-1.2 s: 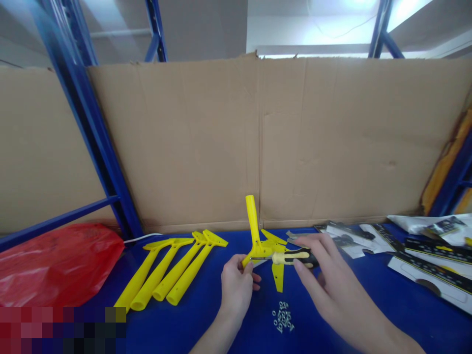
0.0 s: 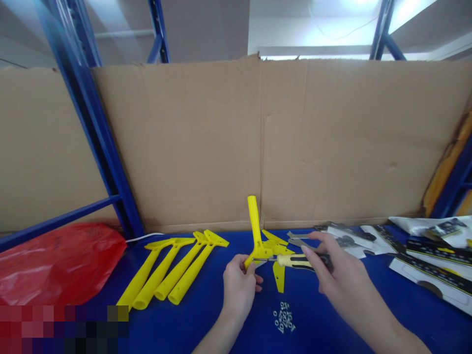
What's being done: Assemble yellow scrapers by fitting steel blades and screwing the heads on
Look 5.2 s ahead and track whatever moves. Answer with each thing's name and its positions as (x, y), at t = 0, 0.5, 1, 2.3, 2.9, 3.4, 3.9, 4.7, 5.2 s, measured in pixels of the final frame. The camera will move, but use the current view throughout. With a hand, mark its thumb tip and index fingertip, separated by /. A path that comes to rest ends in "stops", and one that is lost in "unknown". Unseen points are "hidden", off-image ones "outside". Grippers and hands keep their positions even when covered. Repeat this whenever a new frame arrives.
right hand: (305, 247)/(303, 238) (305, 249)/(304, 236) (308, 259)/(299, 236) (307, 263)/(300, 233) (308, 262)/(297, 234) (310, 264)/(295, 234) (304, 259)/(299, 233) (303, 256)/(298, 242) (305, 258)/(299, 239)

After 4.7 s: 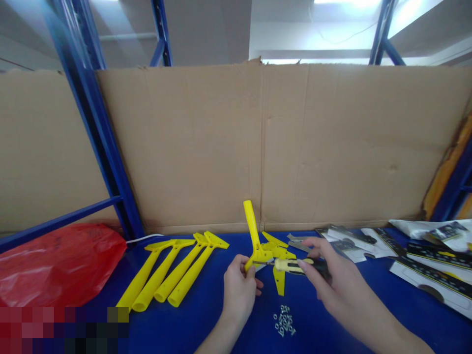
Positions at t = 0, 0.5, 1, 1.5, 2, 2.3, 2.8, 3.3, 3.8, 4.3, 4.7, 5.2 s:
right hand: (304, 259)/(298, 245) (306, 260)/(300, 242) (306, 263)/(301, 243) (307, 264)/(301, 243) (305, 256)/(301, 241) (306, 259)/(300, 250) (306, 264)/(299, 256) (303, 273)/(295, 251) (302, 264)/(297, 264) (300, 262)/(296, 253) (299, 266)/(298, 269) (298, 257)/(303, 275)

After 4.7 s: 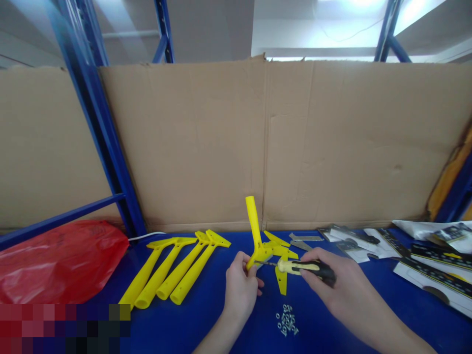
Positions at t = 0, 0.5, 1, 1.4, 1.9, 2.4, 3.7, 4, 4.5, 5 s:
yellow plastic scraper with blade: (256, 234) (257, 233) (254, 231) (270, 229) (314, 281) (308, 276) (292, 273) (289, 280) (287, 283) (286, 286)
black and cream screwdriver: (294, 267) (297, 269) (295, 280) (306, 267) stops
left hand: (253, 265)/(254, 265) (254, 265)/(254, 265) (253, 258)/(251, 259) (256, 256)/(255, 262) (256, 260)/(267, 264) (268, 268)/(261, 257) (266, 259)/(268, 264) (262, 255)/(266, 258) (266, 258)/(255, 249) (266, 260)/(255, 255)
right hand: (303, 265)/(301, 268) (301, 256)/(305, 274) (307, 289)/(304, 289) (312, 275)/(314, 278) (312, 237)/(309, 260) (297, 260)/(292, 247) (296, 278)/(279, 259) (292, 284)/(274, 270) (290, 291)/(271, 272) (291, 294)/(269, 274)

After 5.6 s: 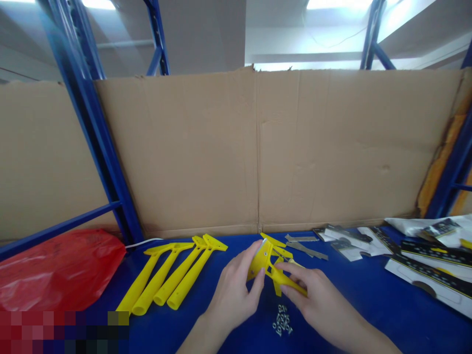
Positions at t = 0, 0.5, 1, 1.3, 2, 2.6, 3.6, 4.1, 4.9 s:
yellow plastic scraper with blade: (285, 280) (286, 281) (296, 293) (272, 245) (247, 237) (257, 241) (262, 244) (263, 243) (261, 246)
left hand: (260, 272)/(261, 242) (257, 270)/(270, 252) (248, 270)/(268, 254) (255, 261)/(262, 251) (264, 262)/(262, 258) (277, 271)/(278, 268) (284, 277)/(284, 276) (284, 279)/(285, 275) (283, 279)/(285, 280)
right hand: (282, 284)/(271, 267) (281, 281)/(271, 264) (286, 261)/(272, 262) (286, 280)/(278, 279) (289, 309)/(282, 315) (284, 271)/(285, 279) (283, 269)/(278, 276) (283, 269)/(281, 275) (282, 277)/(283, 271)

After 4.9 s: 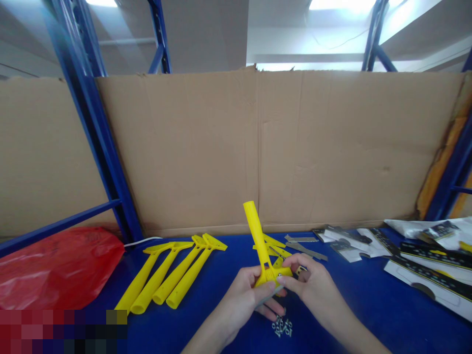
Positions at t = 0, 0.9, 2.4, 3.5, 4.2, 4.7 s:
yellow plastic scraper with blade: (260, 246) (233, 244) stops
black and cream screwdriver: (299, 268) (290, 256) (286, 263) stops
left hand: (283, 280)/(284, 280) (252, 261)/(253, 259) (247, 263)/(250, 258) (251, 265)/(252, 259) stops
right hand: (282, 277)/(283, 271) (296, 259)/(293, 255) (301, 267)/(290, 253) (299, 255)/(296, 244) (298, 259)/(294, 246) (302, 255)/(299, 244)

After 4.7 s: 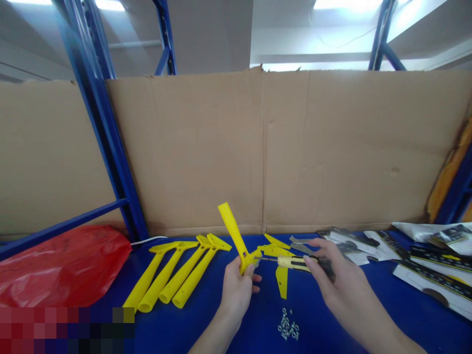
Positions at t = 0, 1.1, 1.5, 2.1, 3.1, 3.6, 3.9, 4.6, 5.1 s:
right hand: (308, 257)/(305, 245) (307, 254)/(304, 251) (305, 257)/(301, 250) (307, 257)/(303, 242) (307, 270)/(299, 244) (308, 259)/(298, 243) (309, 262)/(299, 242) (307, 256)/(299, 252) (308, 264)/(299, 257)

